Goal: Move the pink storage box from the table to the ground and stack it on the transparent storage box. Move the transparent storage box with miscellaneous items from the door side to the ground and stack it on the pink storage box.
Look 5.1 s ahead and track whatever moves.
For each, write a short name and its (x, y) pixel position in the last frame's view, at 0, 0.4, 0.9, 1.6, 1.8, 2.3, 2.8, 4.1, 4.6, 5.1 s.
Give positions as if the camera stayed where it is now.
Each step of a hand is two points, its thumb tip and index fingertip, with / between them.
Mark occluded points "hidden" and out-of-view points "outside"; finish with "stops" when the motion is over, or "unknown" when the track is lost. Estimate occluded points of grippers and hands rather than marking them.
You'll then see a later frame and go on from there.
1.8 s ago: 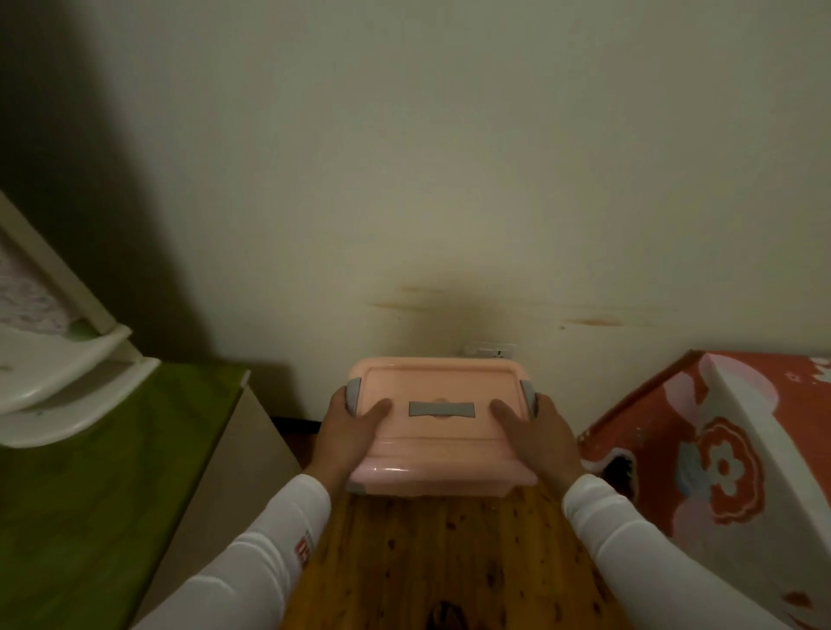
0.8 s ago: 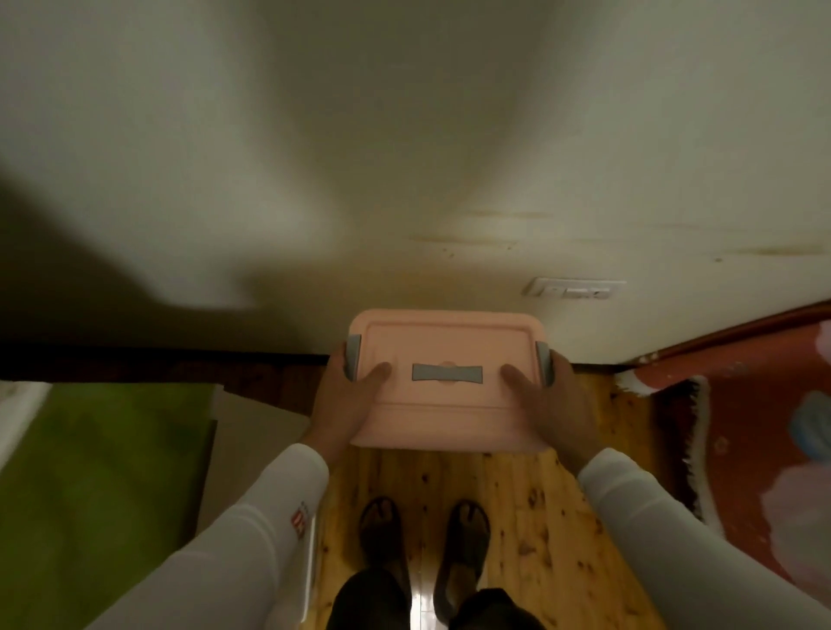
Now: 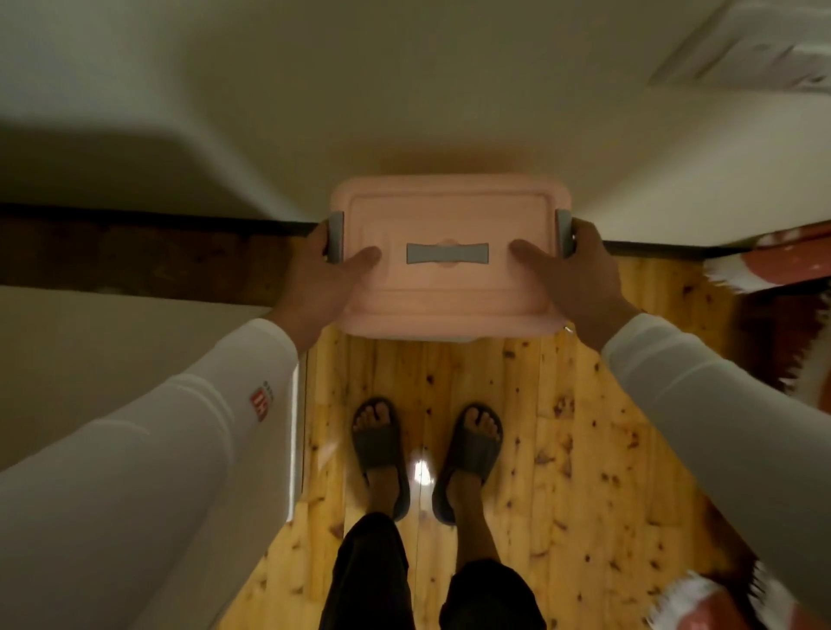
pink lidded storage box: (448, 256) (436, 251) (434, 251) (434, 249) (429, 248) (429, 248) (429, 248) (429, 248) hidden hidden
left hand: (375, 244)/(344, 219) (367, 237)/(336, 213) (356, 233)/(321, 207) (348, 226)/(298, 200) (341, 222)/(287, 188) (325, 218)/(283, 154) (133, 170)/outside unknown
right hand: (516, 237)/(554, 221) (495, 234)/(534, 220) (484, 228)/(520, 216) (497, 222)/(550, 205) (509, 217)/(564, 201) (501, 212)/(575, 176) unknown

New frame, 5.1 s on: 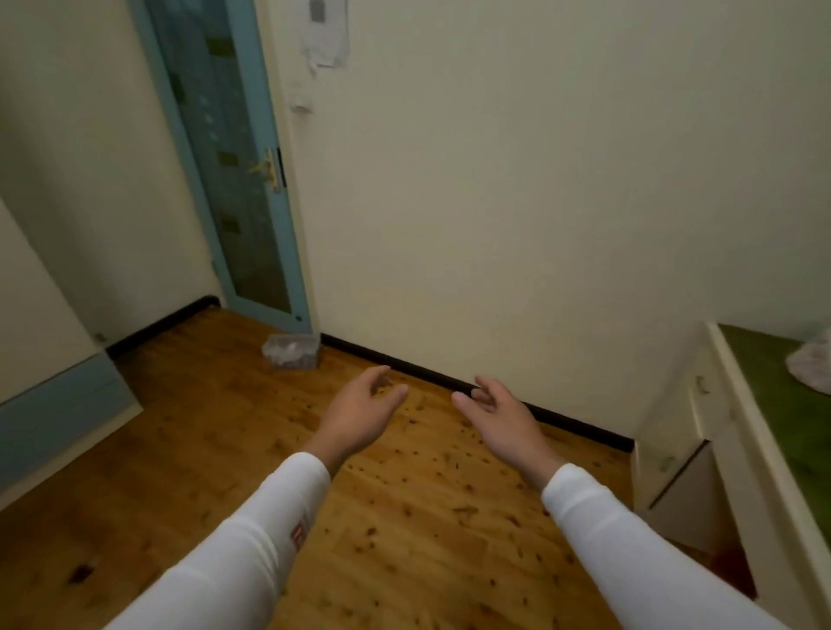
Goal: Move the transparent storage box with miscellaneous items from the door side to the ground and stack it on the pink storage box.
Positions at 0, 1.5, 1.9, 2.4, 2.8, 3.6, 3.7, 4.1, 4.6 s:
left hand: (406, 381)/(391, 358) (241, 226)/(234, 224) (237, 218)/(233, 218) (238, 208)/(234, 211) (240, 217)/(238, 223) (258, 283)/(257, 286) (262, 291)/(261, 294) (271, 321)/(269, 326) (279, 335)/(268, 339)
right hand: (455, 388)/(473, 370) (269, 227)/(283, 229) (261, 220)/(275, 223) (262, 209)/(272, 213) (262, 216)/(272, 222) (288, 284)/(290, 286) (290, 292)/(296, 297) (301, 315)/(311, 319) (309, 333)/(326, 338)

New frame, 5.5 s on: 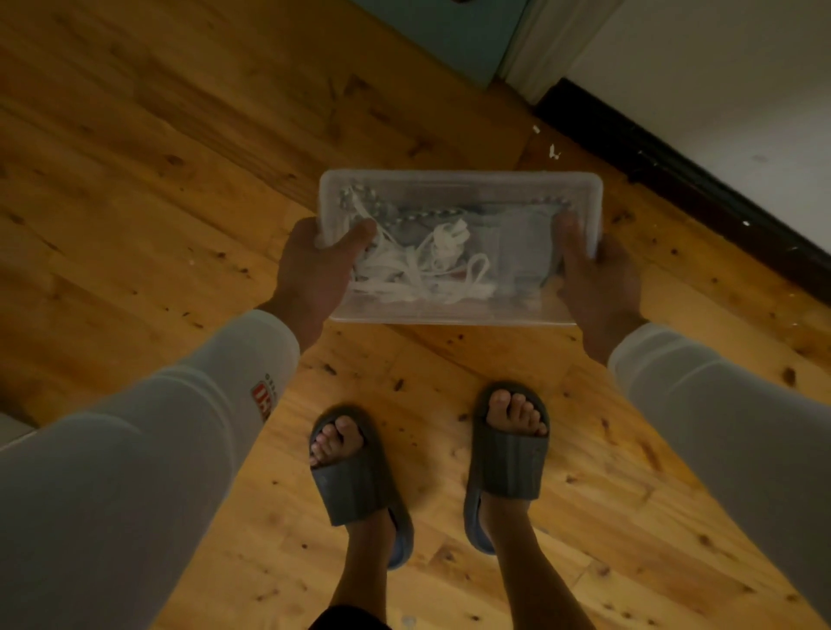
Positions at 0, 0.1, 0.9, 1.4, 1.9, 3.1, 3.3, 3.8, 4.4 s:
clear plastic box of cords and miscellaneous items: (458, 247) (463, 255) (518, 365) hidden hidden hidden hidden hidden hidden
left hand: (367, 217)/(345, 225) (369, 224)/(347, 231) (279, 291)/(242, 277) unknown
right hand: (564, 214)/(560, 234) (571, 220)/(566, 244) outside/(786, 372) unknown

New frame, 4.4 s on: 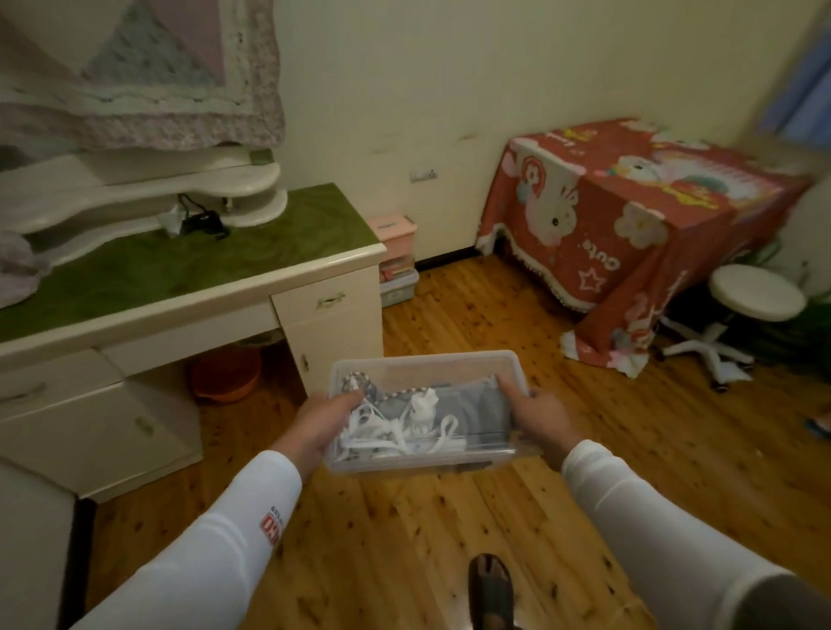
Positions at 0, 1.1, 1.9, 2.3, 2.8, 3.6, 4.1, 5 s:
clear plastic box of cords and miscellaneous items: (427, 412) (473, 214) (442, 168) (411, 165) (393, 181) (381, 201) stops
left hand: (365, 387)/(363, 397) (442, 198)/(443, 208) (414, 161)/(417, 166) (384, 158)/(387, 167) (366, 173)/(367, 185) (356, 195)/(355, 204) (355, 194)/(349, 205) (352, 189)/(342, 194)
right hand: (501, 375)/(503, 395) (515, 188)/(515, 204) (464, 146)/(465, 160) (430, 144)/(432, 156) (408, 162)/(411, 173) (397, 184)/(402, 195) (396, 184)/(400, 193) (402, 178)/(404, 190)

